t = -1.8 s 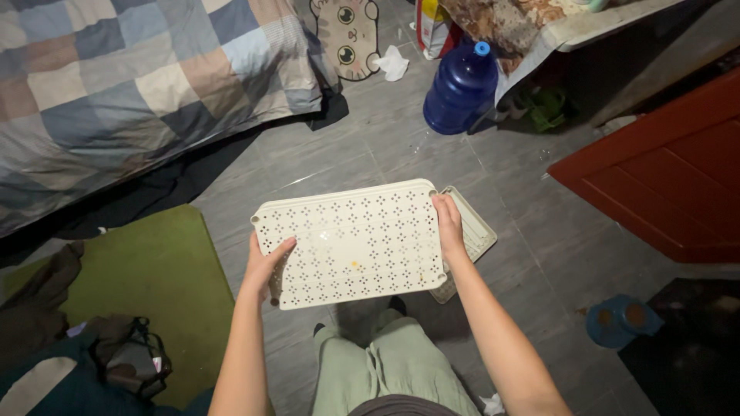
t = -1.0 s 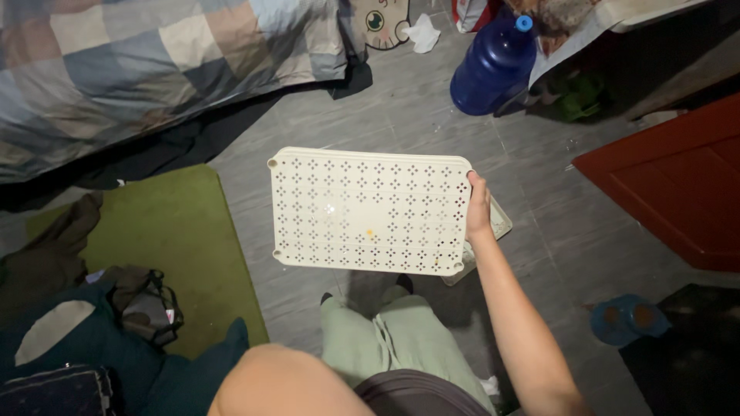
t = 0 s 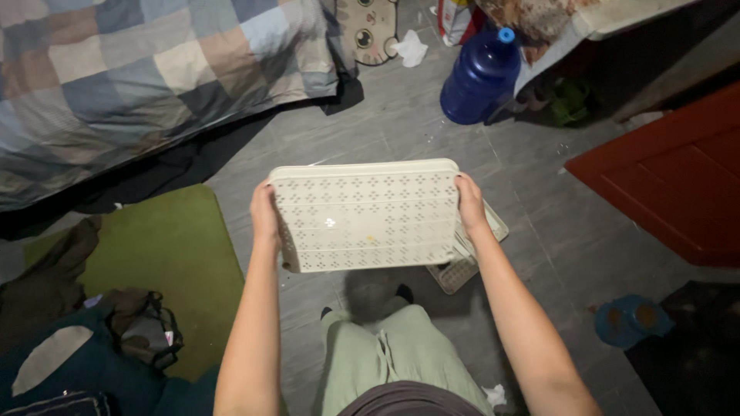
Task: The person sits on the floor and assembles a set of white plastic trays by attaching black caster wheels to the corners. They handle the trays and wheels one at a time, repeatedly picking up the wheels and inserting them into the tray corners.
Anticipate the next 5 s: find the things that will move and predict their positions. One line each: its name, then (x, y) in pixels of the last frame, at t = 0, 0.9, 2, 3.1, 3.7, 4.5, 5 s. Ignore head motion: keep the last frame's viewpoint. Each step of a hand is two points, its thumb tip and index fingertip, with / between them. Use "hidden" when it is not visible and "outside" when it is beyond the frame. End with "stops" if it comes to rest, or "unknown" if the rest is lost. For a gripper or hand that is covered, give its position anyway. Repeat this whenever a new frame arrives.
white perforated plastic tray with yellow stain: (367, 217) (377, 209) (371, 207) (366, 215) (362, 210) (384, 198) (360, 214)
left hand: (268, 187)/(275, 178) (299, 205)/(301, 206) (323, 226)/(296, 219) (317, 234)/(296, 228) (271, 211)/(280, 209) (305, 212)/(283, 211) (308, 201)/(316, 214)
right hand: (459, 178)/(449, 174) (470, 175)/(458, 175) (425, 215)/(451, 184) (422, 221)/(449, 196) (445, 207)/(443, 204) (432, 197)/(420, 200) (413, 203)/(405, 212)

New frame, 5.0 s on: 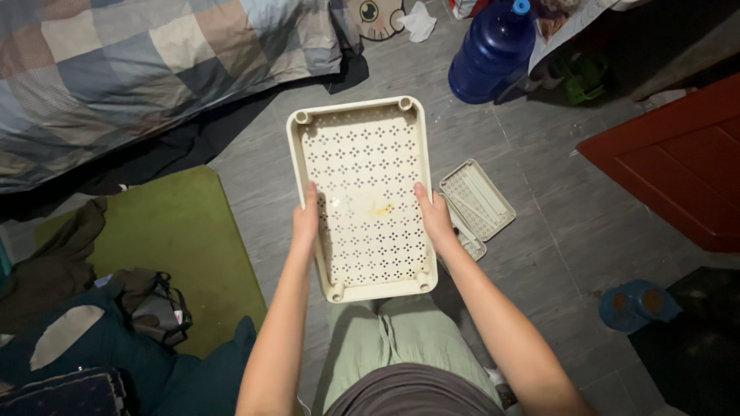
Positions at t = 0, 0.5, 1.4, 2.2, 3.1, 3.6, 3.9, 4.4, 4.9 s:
white perforated plastic tray with yellow stain: (364, 200) (369, 196) (361, 208) (354, 179) (355, 208) (376, 209) (362, 207) (366, 193) (358, 208)
left hand: (311, 187)/(319, 200) (332, 193)/(330, 192) (336, 231)/(346, 221) (311, 173)/(331, 174) (320, 220)/(319, 216) (322, 227)/(323, 201) (313, 211)/(310, 196) (313, 190)/(301, 194) (293, 165)/(271, 142)
right hand: (418, 189)/(410, 198) (425, 186)/(417, 181) (442, 165)/(425, 168) (362, 260)/(349, 232) (409, 212)/(401, 201) (431, 204)/(426, 187) (423, 202)/(424, 180) (428, 183)/(422, 182) (430, 192)/(428, 168)

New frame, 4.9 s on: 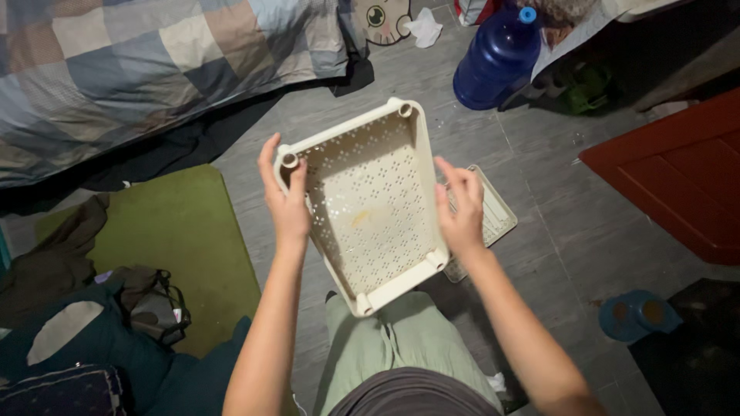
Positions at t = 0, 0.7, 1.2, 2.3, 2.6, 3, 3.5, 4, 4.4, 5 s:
white perforated plastic tray with yellow stain: (363, 206) (380, 196) (377, 176) (386, 169) (382, 159) (361, 167) (364, 199) (366, 199) (367, 190) (366, 182)
left hand: (299, 162)/(278, 138) (342, 175)/(329, 143) (335, 173)/(322, 140) (329, 219)/(308, 188) (307, 201)/(312, 204) (279, 185)/(285, 191) (345, 203)/(350, 179) (333, 203)/(312, 184) (337, 200)/(317, 177) (350, 215)/(340, 185)
right hand: (434, 191)/(433, 167) (341, 204)/(339, 166) (355, 195)/(349, 168) (460, 149)/(461, 135) (471, 167)/(464, 159) (457, 168)/(454, 160) (372, 199)/(373, 166) (396, 193)/(400, 166) (398, 203)/(399, 172) (421, 192)/(404, 199)

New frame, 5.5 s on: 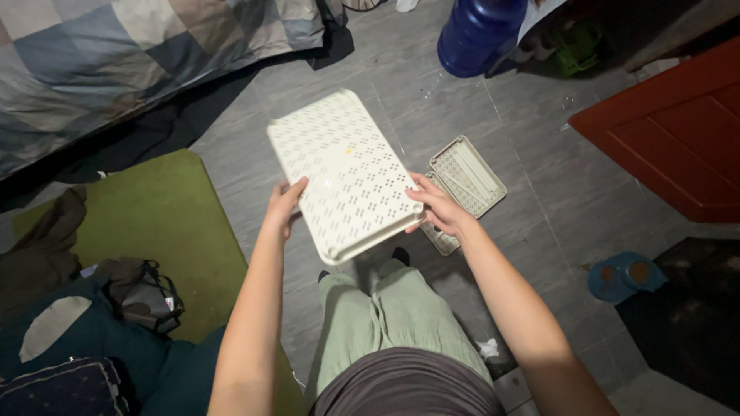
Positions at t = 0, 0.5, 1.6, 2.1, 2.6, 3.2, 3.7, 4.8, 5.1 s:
white perforated plastic tray with yellow stain: (346, 176) (346, 188) (360, 169) (362, 183) (365, 173) (361, 170) (357, 166) (329, 187) (341, 192)
left hand: (304, 183)/(293, 184) (311, 197)/(298, 179) (338, 187)/(310, 160) (338, 195)/(314, 166) (332, 181)/(307, 150) (334, 193)/(337, 167) (305, 184)/(311, 184) (308, 221)/(309, 213) (309, 215)/(311, 211)
right hand: (409, 191)/(402, 176) (388, 193)/(402, 168) (396, 189)/(417, 164) (402, 192)/(413, 166) (411, 177)/(419, 157) (433, 172)/(424, 172) (423, 188)/(424, 167) (419, 207)/(410, 209) (414, 206)/(398, 209)

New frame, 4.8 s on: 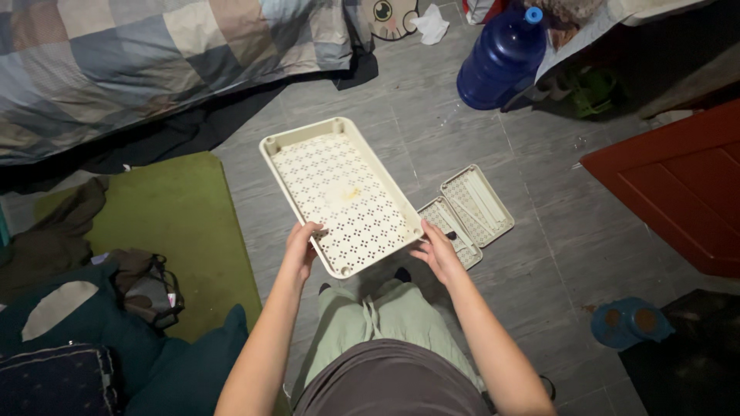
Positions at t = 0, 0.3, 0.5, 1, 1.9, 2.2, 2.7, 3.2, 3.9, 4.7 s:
white perforated plastic tray with yellow stain: (341, 196) (352, 202) (348, 202) (339, 198) (333, 192) (337, 187) (347, 186) (358, 187) (380, 182) (383, 179)
left hand: (318, 227)/(319, 220) (319, 222)/(322, 219) (315, 222)/(317, 219) (305, 225)/(307, 221) (297, 218)/(301, 216) (301, 212)/(303, 209) (310, 220)/(315, 210) (315, 199)/(332, 206) (335, 216)/(342, 223) (335, 219)/(346, 224)
right hand: (427, 224)/(417, 225) (422, 222)/(406, 224) (419, 224)/(404, 223) (419, 221)/(405, 221) (407, 217)/(398, 215) (410, 213)/(401, 211) (402, 202)/(396, 194) (402, 195)/(387, 200) (421, 192)/(404, 194) (430, 212)/(414, 213)

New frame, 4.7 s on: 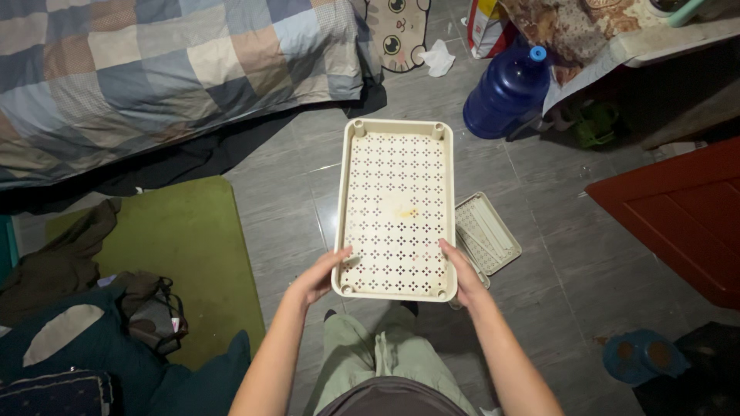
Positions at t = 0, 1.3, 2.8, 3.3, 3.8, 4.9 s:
white perforated plastic tray with yellow stain: (395, 210) (384, 245) (378, 241) (345, 227) (354, 211) (361, 216)
left hand: (349, 250)/(359, 254) (346, 226)/(347, 229) (319, 207)/(344, 200) (366, 248)/(356, 243) (360, 243)/(364, 239) (362, 236)/(364, 234)
right hand: (443, 243)/(426, 243) (425, 228)/(419, 228) (548, 237)/(497, 203) (510, 227)/(475, 207) (570, 283)/(537, 260) (464, 277)/(464, 280)

